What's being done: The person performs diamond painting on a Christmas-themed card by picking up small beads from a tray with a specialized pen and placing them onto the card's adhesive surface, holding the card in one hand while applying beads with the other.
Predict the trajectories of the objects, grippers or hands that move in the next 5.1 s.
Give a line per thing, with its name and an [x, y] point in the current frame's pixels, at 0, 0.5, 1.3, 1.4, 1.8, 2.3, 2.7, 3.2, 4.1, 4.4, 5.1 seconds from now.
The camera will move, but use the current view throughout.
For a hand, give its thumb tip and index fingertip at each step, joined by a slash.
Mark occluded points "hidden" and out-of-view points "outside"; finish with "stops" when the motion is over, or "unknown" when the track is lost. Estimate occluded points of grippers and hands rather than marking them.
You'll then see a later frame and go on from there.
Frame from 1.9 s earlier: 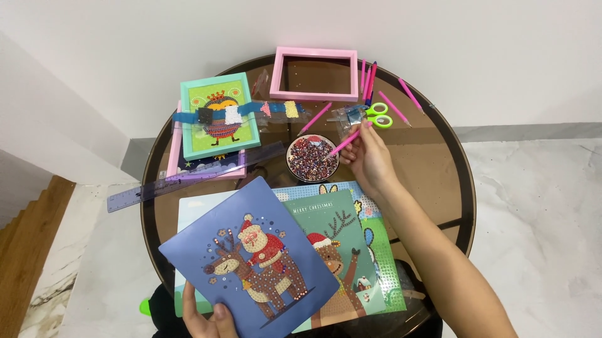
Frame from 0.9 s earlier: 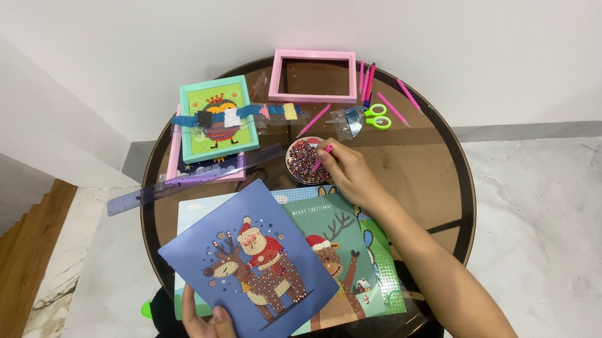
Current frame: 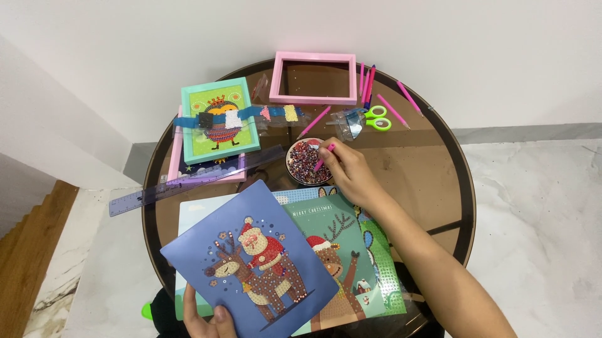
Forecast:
blue Santa and reindeer card: [249, 263] [249, 262] [250, 262] [251, 262] [266, 264] [279, 272] [288, 278] [288, 279] [287, 280] stops
pink diamond painting pen: [324, 158] [324, 157] [334, 150] [336, 147] [333, 160] [315, 237] [307, 262] [308, 263] [309, 265] [321, 250] [308, 266]
left hand: [217, 304]/[196, 276] [217, 303]/[194, 276] [217, 302]/[195, 277] [218, 301]/[198, 276] [228, 304]/[208, 276] [237, 309]/[225, 287] [245, 311]/[235, 289] [247, 313]/[236, 291] [244, 314]/[235, 292] stops
right hand: [322, 151]/[319, 158] [323, 151]/[320, 159] [337, 138]/[330, 147] [347, 132]/[335, 143] [342, 151]/[335, 151] [304, 246]/[305, 240] [295, 267]/[297, 261] [295, 269]/[297, 263] [290, 272]/[299, 269] [311, 256]/[312, 258] [295, 268]/[292, 264]

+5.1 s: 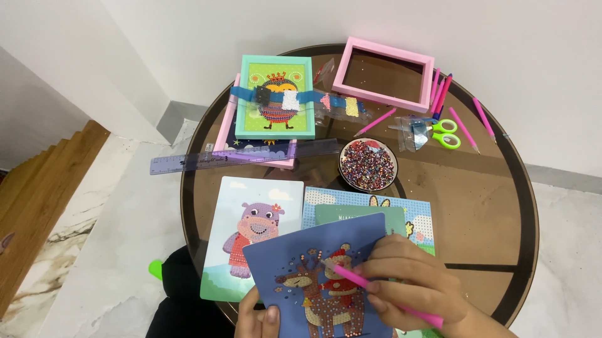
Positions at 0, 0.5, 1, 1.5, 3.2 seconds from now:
blue Santa and reindeer card: [319, 288] [318, 287] [311, 279] [272, 269] [274, 260]
pink diamond painting pen: [385, 294] [383, 289] [422, 258] [510, 176] [429, 159]
left hand: [269, 309]/[262, 283] [269, 311]/[261, 284] [265, 305]/[258, 274] [236, 298]/[239, 275] [248, 300]/[224, 261]
right hand: [368, 291]/[367, 288] [364, 288]/[367, 284] [414, 255]/[411, 258] [505, 182]/[503, 162] [420, 158]/[414, 159]

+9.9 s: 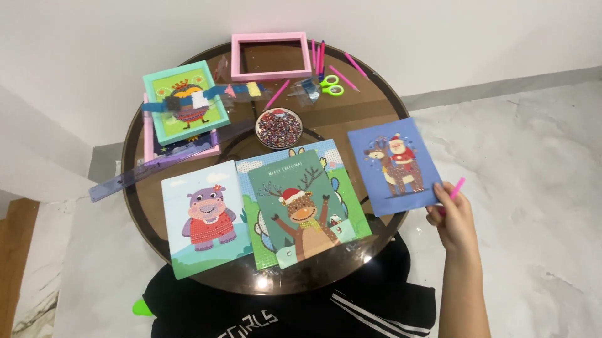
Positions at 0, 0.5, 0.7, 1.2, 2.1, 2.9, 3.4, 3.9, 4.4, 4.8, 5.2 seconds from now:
blue Santa and reindeer card: [395, 167] [379, 175] [382, 173] [390, 161] [383, 165] stops
pink diamond painting pen: [452, 195] [440, 192] [443, 194] [451, 173] [479, 180] [307, 85] [298, 93] [298, 95] [293, 103] stops
right hand: [438, 184]/[432, 187] [422, 191]/[419, 182] [423, 195]/[422, 181] [430, 176]/[440, 159] [464, 177]/[465, 164] [298, 84]/[298, 88] [290, 99]/[291, 96] [291, 100]/[290, 99] [289, 105]/[287, 103] stops

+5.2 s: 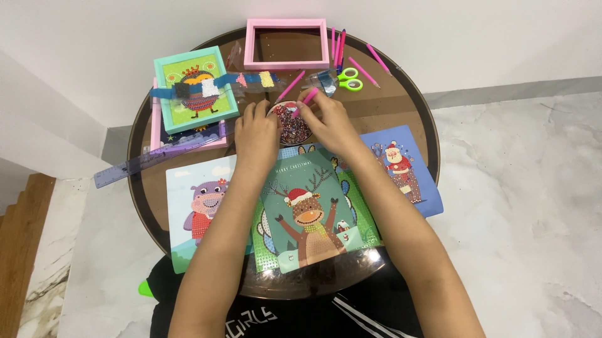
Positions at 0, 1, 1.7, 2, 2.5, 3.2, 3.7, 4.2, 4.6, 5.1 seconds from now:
left hand: [279, 132]/[276, 129] [278, 125]/[280, 123] [271, 128]/[279, 123] [270, 130]/[278, 123] [276, 126]/[281, 123] [282, 127]/[285, 121] stops

